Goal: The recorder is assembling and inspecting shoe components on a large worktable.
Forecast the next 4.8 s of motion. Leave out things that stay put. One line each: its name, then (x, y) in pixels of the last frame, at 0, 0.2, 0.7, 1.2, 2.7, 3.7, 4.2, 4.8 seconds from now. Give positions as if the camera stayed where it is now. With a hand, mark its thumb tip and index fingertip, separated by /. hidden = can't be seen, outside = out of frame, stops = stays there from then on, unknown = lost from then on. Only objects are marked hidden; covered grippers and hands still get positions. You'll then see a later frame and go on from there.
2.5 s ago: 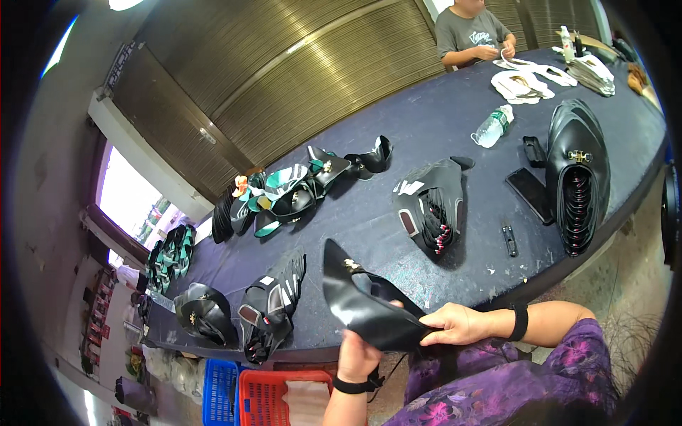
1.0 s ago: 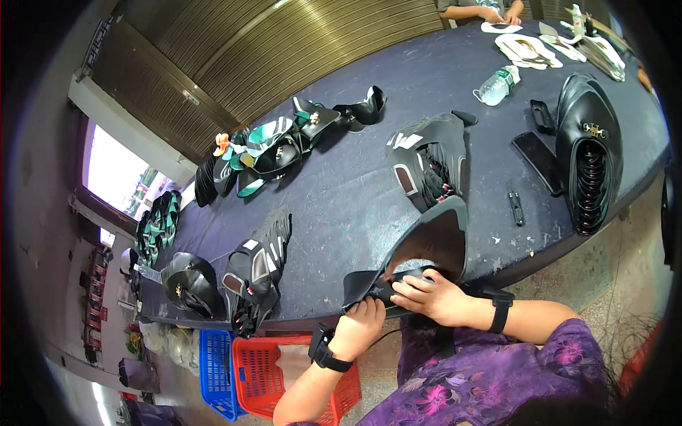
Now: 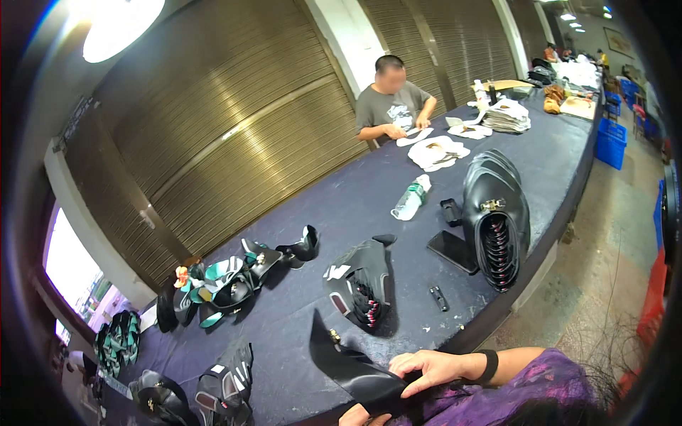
black shoe upper with gold ornament: (354, 367) (355, 367) (263, 359) (152, 410) (166, 400) stops
bunch of teal-lined shoe uppers: (224, 272) (224, 272) (224, 272) (224, 272) (224, 272) (234, 271) (234, 274) (321, 264)
left hand: (380, 406)/(381, 398) (386, 412)/(381, 402) (296, 423)/(304, 421) outside (185, 301)/(170, 280) (256, 285)/(258, 273) (263, 281)/(249, 263) (280, 285)/(273, 266)
right hand: (405, 400)/(391, 386) (398, 396)/(402, 383) (339, 412)/(322, 408) (324, 399)/(301, 398) (352, 236)/(343, 224) (409, 264)/(402, 252) (404, 260)/(399, 253) (411, 258)/(405, 250)

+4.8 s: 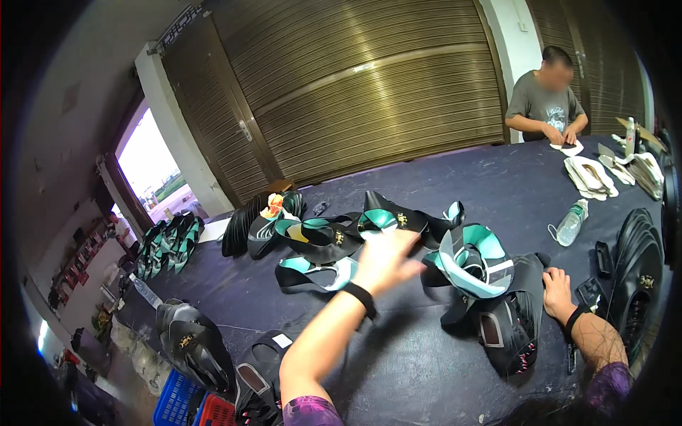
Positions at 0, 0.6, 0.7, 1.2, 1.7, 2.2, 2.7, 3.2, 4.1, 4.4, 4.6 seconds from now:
inside-out teal and grey shoe upper: (315, 275) (315, 275) (321, 275) (388, 304) (393, 312) stops
black teal-lined shoe upper with gold ornament: (322, 239) (322, 239) (319, 237) (389, 271) (387, 292) (473, 418) (453, 425) outside (440, 415) (442, 411) (442, 410)
dark grey shoe lining piece: (261, 373) (261, 373) (261, 373) (261, 373) (261, 373) (261, 373) (261, 373) (261, 373) (279, 375) (282, 368) (270, 379)
left hand: (409, 271)/(411, 245) (326, 268)/(329, 244) (327, 269)/(328, 245) (418, 331)/(435, 305) (380, 315)/(358, 268) (417, 418)/(422, 375) (369, 423)/(380, 407) outside (283, 411)/(276, 402) (284, 411)/(276, 407) (257, 388)/(251, 386)
right hand: (546, 290)/(544, 278) (548, 292)/(545, 279) (548, 292)/(545, 279) (548, 290)/(546, 278) (544, 290)/(542, 277) (547, 276)/(543, 263) (479, 408)/(471, 388) outside (462, 422)/(459, 414) (456, 424)/(450, 406) (454, 422)/(447, 405)

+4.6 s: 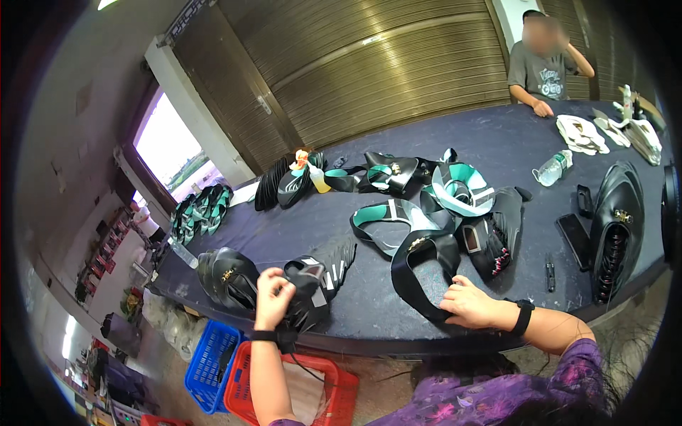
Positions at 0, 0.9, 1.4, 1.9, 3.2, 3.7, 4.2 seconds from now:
black teal-lined shoe upper with gold ornament: (425, 273) (436, 280) (430, 288) (433, 283) (437, 287) (437, 292) (436, 299)
dark grey shoe lining piece: (302, 285) (438, 275) (441, 289) (435, 291) (434, 295) (432, 298) (425, 303)
left hand: (292, 288)/(287, 287) (440, 316)/(437, 298) (391, 283)/(398, 274) (419, 295)/(424, 286) (453, 355)/(446, 334) (444, 348)/(440, 336) (443, 344)/(440, 335)
right hand: (450, 323)/(442, 304) (466, 349)/(457, 334) (479, 350)/(467, 346) (453, 327)/(443, 304) (467, 348)/(455, 330) (459, 344)/(450, 333) (453, 342)/(445, 330)

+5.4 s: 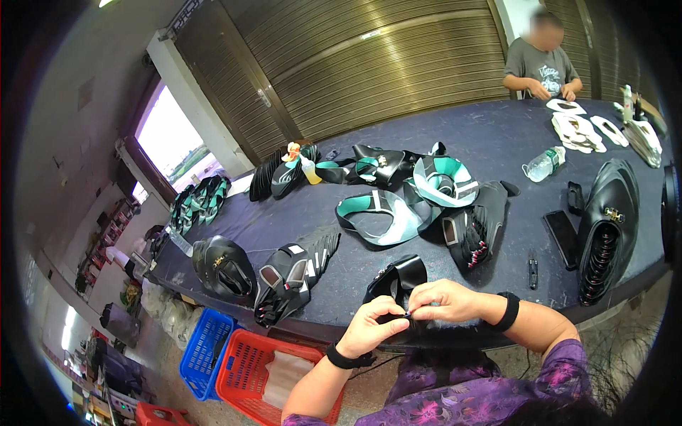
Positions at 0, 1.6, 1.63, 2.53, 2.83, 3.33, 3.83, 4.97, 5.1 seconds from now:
dark grey shoe lining piece: (397, 290) (405, 300) (405, 299) (406, 297) (407, 297) (407, 296) (410, 300) stops
black thread snips: (533, 272) (528, 268) (528, 268) (419, 313) (418, 313) (448, 312) (436, 313) (473, 285) (472, 268)
left hand: (406, 326)/(405, 320) (404, 323)/(402, 317) (404, 323)/(402, 317) (404, 320)/(403, 316) (404, 321)/(404, 316) (411, 323)/(408, 317) (415, 330)/(413, 323) (419, 339)/(415, 332) (413, 341)/(410, 334)
right hand: (416, 315)/(409, 311) (532, 276)/(536, 263) (534, 275)/(537, 263) (422, 329)/(434, 309) (420, 328)/(434, 312) (448, 315)/(446, 322) (438, 325)/(452, 313) (457, 295)/(462, 308) (479, 272)/(484, 276)

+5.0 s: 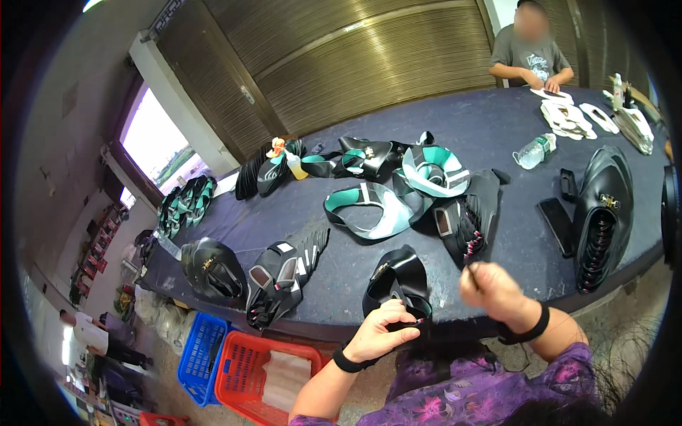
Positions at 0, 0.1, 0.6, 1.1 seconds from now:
black teal-lined shoe upper with gold ornament: (397, 283) (398, 285) (396, 281) (383, 286)
dark grey shoe lining piece: (403, 296) (403, 299) (395, 296) (380, 301)
black thread snips: (473, 278) (470, 259) (495, 274) (495, 274)
left hand: (419, 335)/(414, 327) (412, 337)/(408, 330) (394, 338)/(392, 327) (379, 332)/(378, 321)
right hand: (457, 288)/(462, 302) (477, 262)/(481, 267) (409, 337)/(395, 319) (390, 330)/(389, 316)

